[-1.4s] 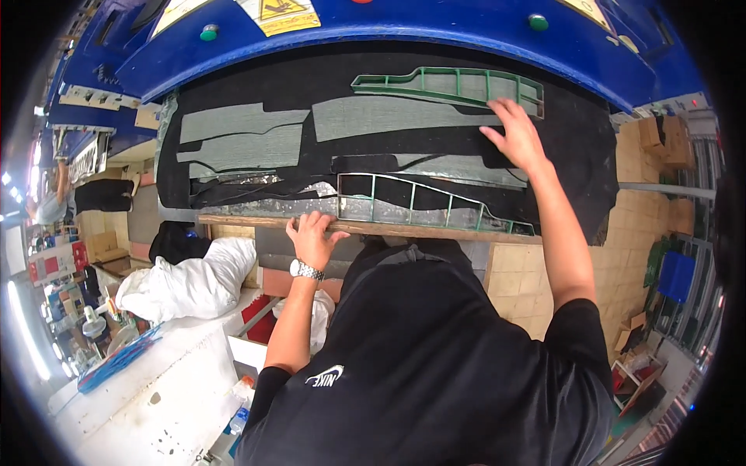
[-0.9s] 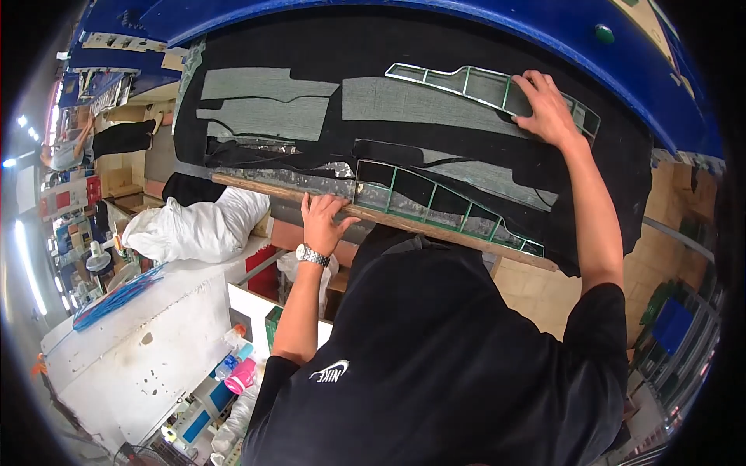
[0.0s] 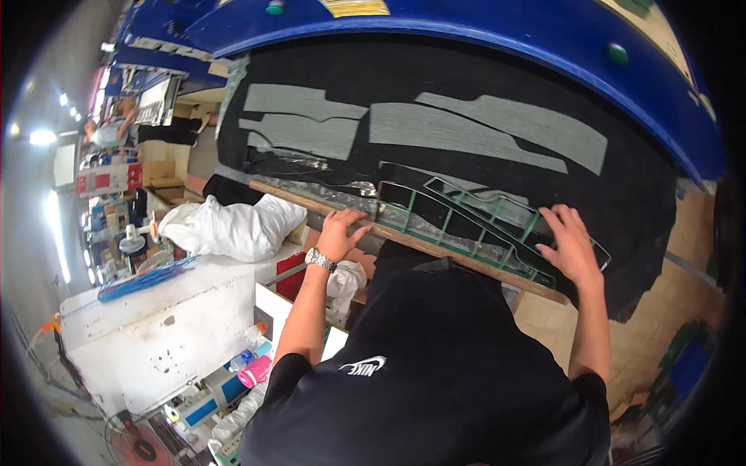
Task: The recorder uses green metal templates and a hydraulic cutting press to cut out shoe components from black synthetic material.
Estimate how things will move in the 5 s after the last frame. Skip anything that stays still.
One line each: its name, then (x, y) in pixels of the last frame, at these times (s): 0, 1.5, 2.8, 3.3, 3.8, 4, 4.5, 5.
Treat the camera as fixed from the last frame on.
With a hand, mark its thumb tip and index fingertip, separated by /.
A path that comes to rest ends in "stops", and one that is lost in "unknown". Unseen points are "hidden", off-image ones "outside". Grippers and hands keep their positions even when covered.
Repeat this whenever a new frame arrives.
black synthetic material sheet: (437, 151) (384, 122) (450, 142) (496, 160) (508, 153) (493, 152) (488, 150) (481, 157)
left hand: (365, 228)/(361, 215) (257, 85)/(247, 95) (238, 144)/(226, 136) (313, 156)/(308, 145) (337, 168)/(332, 156) (339, 178)/(333, 164) (338, 194)/(334, 182) (335, 218)/(328, 206)
right hand: (543, 248)/(547, 210) (634, 165)/(630, 168) (634, 236)/(628, 254) (629, 299)/(624, 312) (652, 270)/(654, 277) (653, 234)/(659, 242) (659, 233)/(659, 246) (658, 150)/(664, 159)

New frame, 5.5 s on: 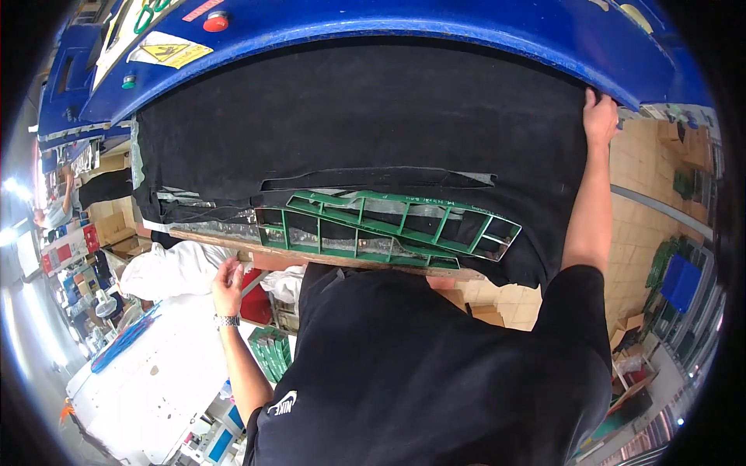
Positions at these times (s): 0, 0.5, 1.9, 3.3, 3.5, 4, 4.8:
green metal cutting template: (409, 219) (409, 219) (247, 132) (212, 131) (204, 152) (198, 155) (230, 156)
black synthetic material sheet: (367, 146) (350, 124) (350, 124) (350, 124) (350, 124) (234, 157) (231, 157)
left hand: (241, 267)/(236, 259) (264, 229)/(261, 218) (202, 216)/(201, 210) (158, 202)/(158, 195) (154, 189)/(140, 181) (164, 203)/(149, 208) (154, 214)/(140, 209)
right hand: (590, 93)/(599, 99) (451, 229)/(454, 205) (259, 114)/(264, 110) (222, 145)/(208, 116) (212, 165)/(196, 137) (206, 169)/(190, 142) (239, 148)/(219, 143)

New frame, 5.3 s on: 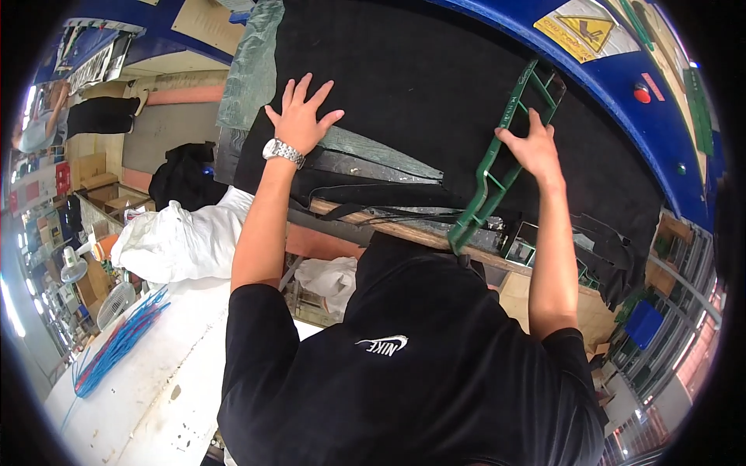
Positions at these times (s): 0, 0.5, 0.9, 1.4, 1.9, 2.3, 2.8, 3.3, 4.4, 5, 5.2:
green metal cutting template: (509, 149) (426, 110) (412, 118) (425, 125) (435, 132) (442, 138) stops
green metal cutting template: (533, 252) (533, 252) (533, 252) (533, 252) (533, 252) (533, 252) (533, 252) (532, 249) (591, 168) stops
black synthetic material sheet: (443, 134) (441, 141) (441, 141) (441, 141) (441, 141) (441, 141) (441, 141) (441, 141) (484, 162) (495, 163) (500, 159)
left hand: (339, 114)/(330, 86) (297, 114)/(292, 91) (328, 133)/(314, 102) (341, 131)/(330, 106) (348, 136)/(340, 116) (344, 138)/(332, 112) (464, 228)/(469, 217) (476, 214)/(480, 193) (467, 285)/(459, 278) (497, 260)/(499, 235) (494, 283)/(506, 250)
right hand: (500, 133)/(536, 111) (472, 152)/(438, 107) (453, 151)/(434, 109) (523, 179)/(530, 161) (535, 182)/(543, 167) (547, 199)/(558, 184) (549, 279)/(568, 246) (549, 279)/(565, 248) (598, 257)/(604, 244) (622, 297)/(619, 298) (612, 296)/(600, 293)

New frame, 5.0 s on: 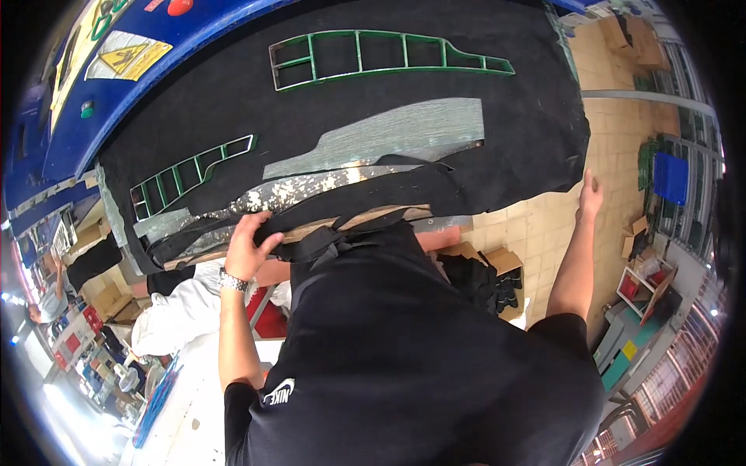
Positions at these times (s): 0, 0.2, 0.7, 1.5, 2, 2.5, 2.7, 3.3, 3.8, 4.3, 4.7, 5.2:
green metal cutting template: (384, 54) (384, 54) (384, 54) (375, 43) (303, 77) (239, 97) (231, 96) (215, 116) (219, 117) (211, 126) (207, 127) (195, 133)
black synthetic material sheet: (350, 116) (352, 109) (329, 119) (294, 125) stops
sliding press table with wooden edge: (344, 142) (344, 142) (344, 142) (344, 142) (344, 142) (344, 142) (344, 142) (344, 142) (344, 142) (344, 142) (344, 142) (211, 185)
left hand: (280, 237)/(268, 214) (309, 256)/(298, 219) (310, 257)/(309, 247) (288, 263)/(285, 253) (197, 236)/(196, 224) (161, 228)/(159, 218) (164, 232)/(163, 222) (171, 233)/(170, 224) (178, 219)/(174, 207) stops
right hand: (584, 168)/(585, 171) (572, 173)/(559, 176) (589, 183)/(597, 187) (395, 71)/(382, 25) (312, 100)/(296, 55) (246, 115)/(227, 76) (238, 116)/(219, 79) (224, 125)/(214, 92) (234, 96)/(236, 90) (232, 103)/(232, 99) (235, 105)/(234, 99) (235, 239)/(227, 231)

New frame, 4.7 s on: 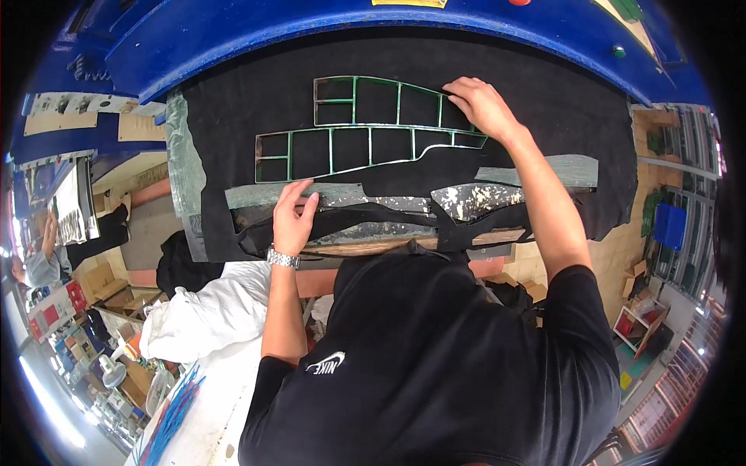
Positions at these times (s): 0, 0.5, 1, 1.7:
sliding press table with wooden edge: (402, 161) (406, 155) (418, 138) (418, 125)
left hand: (316, 196)/(312, 181) (326, 201)/(316, 180) (389, 245)/(386, 226) (384, 232)/(382, 209)
right hand: (454, 99)/(448, 92) (422, 233)/(416, 223) (663, 167)/(651, 164) (488, 240)/(499, 220)

